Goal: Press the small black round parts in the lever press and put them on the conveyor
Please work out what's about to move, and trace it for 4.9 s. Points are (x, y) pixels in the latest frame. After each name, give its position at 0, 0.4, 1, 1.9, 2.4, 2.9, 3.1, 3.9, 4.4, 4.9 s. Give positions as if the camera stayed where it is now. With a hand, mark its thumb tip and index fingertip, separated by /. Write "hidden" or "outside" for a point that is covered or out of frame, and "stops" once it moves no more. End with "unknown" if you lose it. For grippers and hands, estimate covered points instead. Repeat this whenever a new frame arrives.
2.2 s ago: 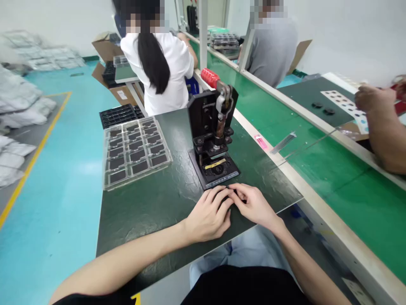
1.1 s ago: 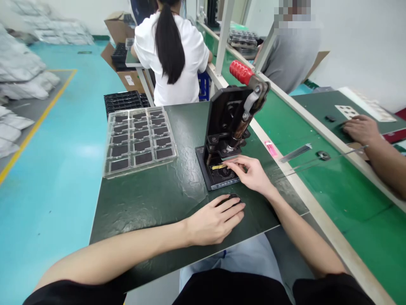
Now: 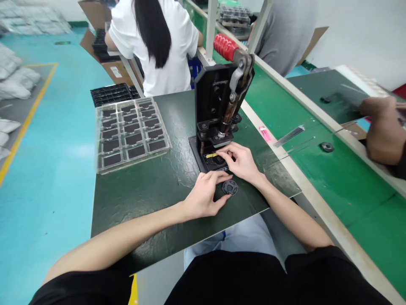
short thin silver strip: (222, 152) (223, 152) (228, 180) (230, 180) (238, 179) (229, 175) (229, 176) (227, 179) hidden hidden
left hand: (230, 195)/(230, 177) (232, 206)/(237, 198) (229, 212)/(233, 199) (229, 207)/(232, 197) stops
right hand: (219, 152)/(217, 156) (220, 149)/(219, 154) (230, 178)/(230, 184) (236, 172)/(233, 179) (244, 181)/(236, 168) (235, 178)/(231, 175) (236, 179)/(231, 178) (234, 181)/(230, 182) (233, 181)/(231, 187) (261, 170)/(253, 169)

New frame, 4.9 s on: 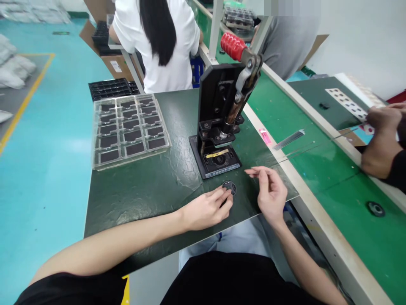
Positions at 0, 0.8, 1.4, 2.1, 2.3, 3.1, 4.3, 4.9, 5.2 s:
small black round part: (229, 188) (235, 190) (225, 159) (222, 159) (220, 158) (219, 159) (219, 159) (219, 157) (224, 157)
red-handled press lever: (233, 46) (233, 46) (233, 46) (233, 46) (233, 46) (285, 4) (233, 41) stops
left hand: (228, 208)/(232, 198) (234, 227)/(235, 215) (234, 225)/(230, 214) (234, 222)/(231, 214) (233, 221)/(231, 213) (226, 206)/(229, 192) (223, 204)/(228, 192) (219, 201)/(226, 190) (217, 199)/(225, 190)
right hand: (261, 172)/(252, 170) (236, 196)/(228, 182) (229, 165)/(225, 149) (225, 166)/(223, 154) (227, 164)/(225, 150) (260, 32)/(256, 12) unknown

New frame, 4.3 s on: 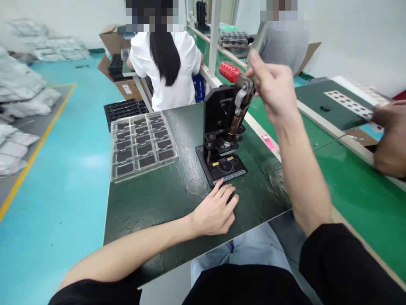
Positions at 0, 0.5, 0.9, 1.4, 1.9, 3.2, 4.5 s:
small black round part: (225, 166) (225, 164) (230, 164) (331, 169) hidden (341, 141) (341, 141)
thin silver strip: hidden (298, 155) (298, 155) (298, 155) (298, 155) (311, 146) (316, 142)
left hand: (233, 211)/(237, 198) (229, 208)/(235, 196) stops

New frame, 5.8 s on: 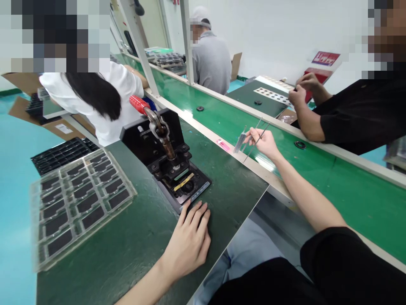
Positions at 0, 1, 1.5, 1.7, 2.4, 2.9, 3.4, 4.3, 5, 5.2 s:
thin silver strip: (255, 144) (205, 193) (205, 197) (217, 193) (203, 194) (194, 211) (182, 202) (200, 224) (274, 154) (266, 160)
long thin silver strip: hidden hidden hidden hidden (211, 213) (237, 196) (232, 201) (248, 200) (315, 203) (325, 201)
left hand: (208, 230)/(212, 213) (214, 224)/(215, 221) (215, 223)/(214, 225) (213, 220)/(211, 224) (207, 213)/(206, 217) (203, 214)/(202, 215) (193, 203)/(193, 205) (210, 221)/(213, 220) (214, 220)/(217, 223) (214, 220)/(218, 226)
right hand: (250, 127)/(246, 138) (199, 206)/(193, 218) (198, 211)/(187, 216) (202, 210)/(195, 211) (211, 205)/(216, 212) (240, 186)/(237, 190) (239, 204)/(238, 203) (243, 206)/(239, 204) (285, 175)/(277, 167) (295, 175)/(293, 162)

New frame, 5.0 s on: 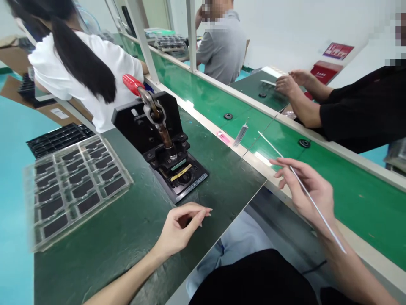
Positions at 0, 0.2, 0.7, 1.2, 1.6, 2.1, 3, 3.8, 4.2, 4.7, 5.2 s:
small black round part: (228, 116) (228, 116) (228, 116) (228, 116) (228, 116) (228, 116) (228, 116) (228, 116) (261, 134) (268, 137) (270, 139)
thin silver strip: (274, 149) (265, 155) (265, 155) (265, 155) (265, 155) (265, 155) (265, 155) (263, 136) (246, 137) (240, 132) (239, 130)
long thin silver strip: (311, 199) (321, 198) (333, 159) (328, 145) (329, 141) (322, 142) (312, 147) (309, 155) stops
left hand: (209, 211)/(212, 214) (210, 211)/(213, 217) (209, 213)/(211, 218) (210, 212)/(211, 218) (208, 214)/(210, 221) (208, 214)/(210, 221) (243, 176)/(246, 177) (257, 145)/(253, 148) (244, 139)/(245, 138) (240, 135)/(242, 136) (236, 139)/(239, 137)
right hand: (284, 170)/(277, 161) (295, 170)/(293, 157) (333, 158)/(328, 151) (305, 157)/(321, 160) (290, 159)/(295, 158) (280, 163)/(280, 162) (271, 185)/(276, 169) (292, 170)/(286, 168) (259, 139)/(256, 132) (257, 142)/(255, 137) (261, 143)/(257, 140)

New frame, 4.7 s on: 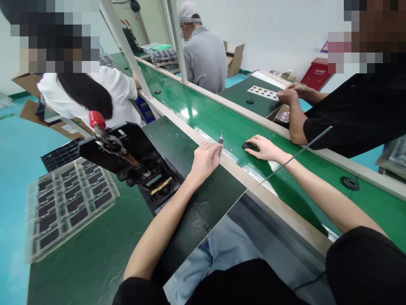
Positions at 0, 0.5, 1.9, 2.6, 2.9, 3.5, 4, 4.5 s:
small black round part: (250, 147) (252, 149) (178, 218) (140, 247) (122, 263) (146, 240) (158, 233) (157, 232)
thin silver strip: (221, 144) (221, 142) (185, 201) (176, 181) (176, 181) (191, 168) (214, 200) (211, 207)
left hand: (221, 147)/(224, 147) (217, 151)/(222, 148) (196, 216)/(197, 226) (208, 224)/(208, 205) (208, 224)/(207, 214) (202, 217)/(197, 203) (204, 223)/(198, 207) (205, 222)/(199, 207)
right hand: (245, 150)/(243, 145) (249, 151)/(246, 147) (208, 217)/(197, 213) (180, 183)/(175, 183) (175, 183)/(171, 185) (181, 177)/(183, 179) (205, 207)/(208, 211) (202, 214)/(207, 221)

